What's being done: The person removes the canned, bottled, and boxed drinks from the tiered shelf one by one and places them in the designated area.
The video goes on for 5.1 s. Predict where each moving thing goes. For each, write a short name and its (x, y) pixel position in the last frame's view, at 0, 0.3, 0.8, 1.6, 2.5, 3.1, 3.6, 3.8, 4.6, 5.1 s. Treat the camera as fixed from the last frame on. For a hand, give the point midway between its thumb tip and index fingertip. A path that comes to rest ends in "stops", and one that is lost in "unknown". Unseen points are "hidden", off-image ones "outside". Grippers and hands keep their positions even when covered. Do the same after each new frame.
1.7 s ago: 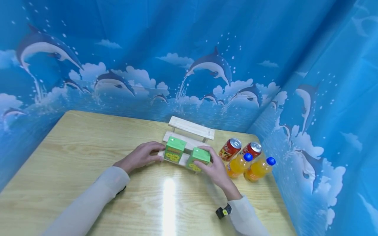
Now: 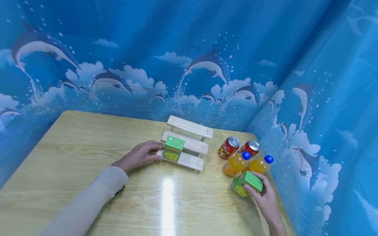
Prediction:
green drink carton: (247, 184) (255, 187) (259, 188) stops
green drink carton: (173, 149) (173, 149) (173, 149) (173, 149) (173, 149) (173, 149) (173, 149) (173, 149) (174, 150) (183, 152)
right hand: (248, 178) (256, 179) (262, 181) (266, 176) (236, 158) (202, 148) (183, 146) (178, 146) (174, 147) (184, 149)

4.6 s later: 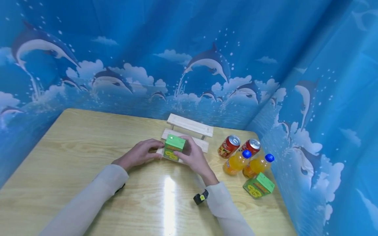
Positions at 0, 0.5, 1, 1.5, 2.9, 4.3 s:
green drink carton: (174, 148) (183, 150) (193, 153) (204, 162) (227, 176) (231, 178)
right hand: (174, 145) (184, 147) (196, 151) (207, 159) (231, 173) (242, 172)

